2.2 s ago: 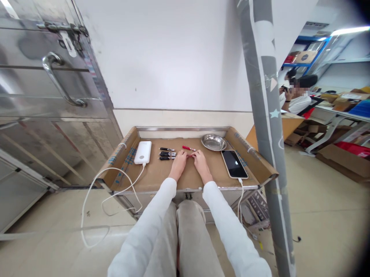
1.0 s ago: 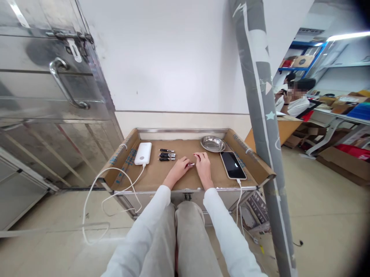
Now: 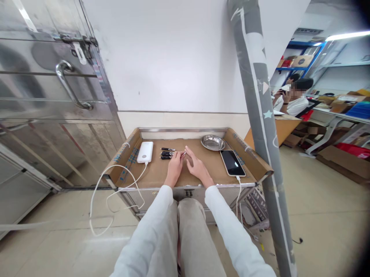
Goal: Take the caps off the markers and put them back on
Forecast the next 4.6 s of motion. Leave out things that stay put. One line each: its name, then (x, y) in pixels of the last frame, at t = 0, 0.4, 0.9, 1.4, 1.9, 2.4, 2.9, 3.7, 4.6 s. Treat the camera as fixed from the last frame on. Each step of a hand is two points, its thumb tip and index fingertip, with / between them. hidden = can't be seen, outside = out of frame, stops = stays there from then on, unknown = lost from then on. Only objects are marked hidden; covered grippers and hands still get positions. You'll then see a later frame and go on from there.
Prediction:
red marker: (183, 155) (167, 162) (167, 159) (167, 159) (177, 157) (188, 154) stops
left hand: (183, 156)/(184, 154) (174, 161)/(176, 159) (184, 162)/(187, 163) (184, 162)/(187, 163) (172, 160)/(172, 156) (189, 157)/(189, 154) (183, 150)/(183, 145) (182, 154)/(186, 153) (185, 154)/(184, 154)
right hand: (189, 161)/(187, 147) (192, 161)/(189, 153) (194, 160)/(190, 156) (194, 160)/(190, 157) (193, 159)/(190, 157) (189, 151)/(186, 152) (192, 151)/(190, 150) (188, 158)/(185, 155) (195, 155)/(191, 154)

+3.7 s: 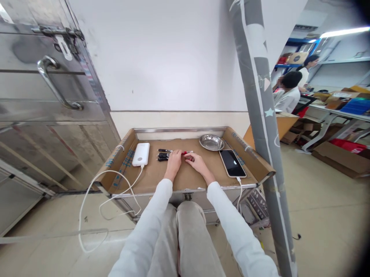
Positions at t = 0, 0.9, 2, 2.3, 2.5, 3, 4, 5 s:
black marker: (164, 159) (164, 159) (186, 158) stops
right hand: (186, 160)/(184, 157) (194, 156)/(189, 155) (187, 161)/(184, 159) (188, 159)/(186, 159) (188, 159)/(186, 158) (190, 159)/(187, 157) (193, 156)/(190, 155) (190, 158)/(186, 154)

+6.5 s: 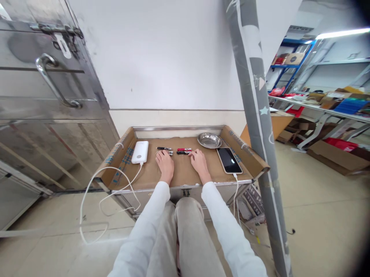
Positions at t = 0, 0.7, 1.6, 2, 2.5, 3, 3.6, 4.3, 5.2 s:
black marker: (167, 152) (167, 152) (167, 152) (167, 152) (167, 152) (167, 152) (165, 151) (184, 155) (182, 153)
left hand: (166, 156)/(166, 154) (183, 156)/(182, 153) (176, 151)/(178, 149) (179, 157)/(183, 156) (180, 156)/(181, 153) (181, 156)/(181, 155) (165, 155)/(166, 150) (186, 156)/(186, 153) (175, 150)/(178, 149)
right hand: (193, 156)/(189, 156) (186, 157)/(181, 152) (189, 156)/(186, 155) (196, 152)/(192, 150) (186, 158)/(184, 155) (191, 155)/(189, 155) (192, 156)/(188, 156) (189, 156)/(184, 153) (189, 156)/(184, 154)

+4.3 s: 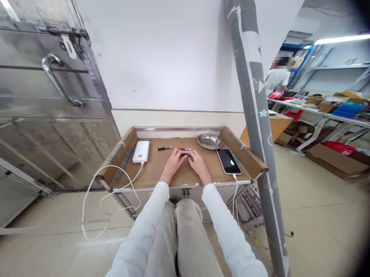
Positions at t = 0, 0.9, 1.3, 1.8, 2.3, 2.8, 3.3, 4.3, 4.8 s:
black marker: (165, 148) (165, 148) (165, 148) (165, 148) (165, 148) (165, 148) (165, 148) (175, 152) (184, 155)
left hand: (186, 157)/(187, 153) (176, 151)/(179, 149) (179, 152)/(181, 152) (185, 159)/(186, 159) (184, 160)/(184, 160) (182, 158)/(184, 159) (171, 154)/(173, 150) (175, 155)/(175, 154) (181, 156)/(181, 150)
right hand: (189, 157)/(184, 153) (189, 156)/(185, 155) (192, 154)/(189, 151) (190, 156)/(185, 155) (189, 159)/(185, 156) (190, 159)/(185, 157) (193, 158)/(189, 160) (192, 156)/(188, 148) (188, 158)/(183, 154)

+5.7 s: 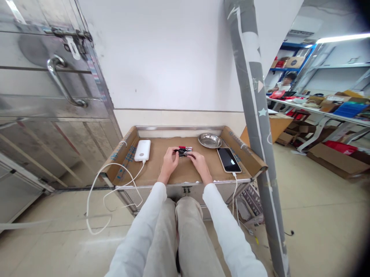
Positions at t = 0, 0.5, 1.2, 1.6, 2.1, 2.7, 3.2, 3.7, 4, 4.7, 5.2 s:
left hand: (177, 153)/(179, 150) (177, 152)/(178, 149) (175, 151)/(176, 149) (178, 154)/(180, 152) (183, 159)/(185, 158) (187, 161)/(188, 161) (184, 159)/(186, 158) (181, 160)/(181, 161) (181, 158)/(180, 157) (170, 156)/(173, 154) (176, 156)/(178, 155)
right hand: (189, 156)/(186, 154) (190, 155)/(187, 155) (189, 156)/(187, 156) (188, 157)/(187, 158) (191, 155)/(188, 155) (190, 156)/(188, 156) (189, 159)/(186, 158) (190, 158)/(188, 156) (191, 155)/(191, 152) (197, 157)/(194, 153) (197, 156)/(193, 153)

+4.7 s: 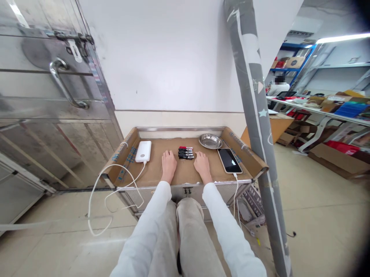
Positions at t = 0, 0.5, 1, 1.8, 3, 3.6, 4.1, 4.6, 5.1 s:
black marker: (186, 158) (186, 158) (186, 157) (186, 157) (183, 159) (177, 153) (168, 153) stops
left hand: (171, 157)/(174, 155) (176, 156)/(179, 156) (182, 160)/(184, 159) (182, 157)/(183, 156) (186, 160)/(186, 158) (178, 153)/(178, 153) (171, 154)/(174, 151) (183, 157)/(184, 158) (183, 158)/(185, 158)
right hand: (198, 158)/(195, 153) (197, 157)/(194, 154) (191, 159)/(188, 157) (190, 158)/(188, 158) (195, 154)/(193, 154) (191, 157)/(188, 145) (194, 157)/(190, 156) (191, 157)/(190, 157) (189, 158)/(187, 159)

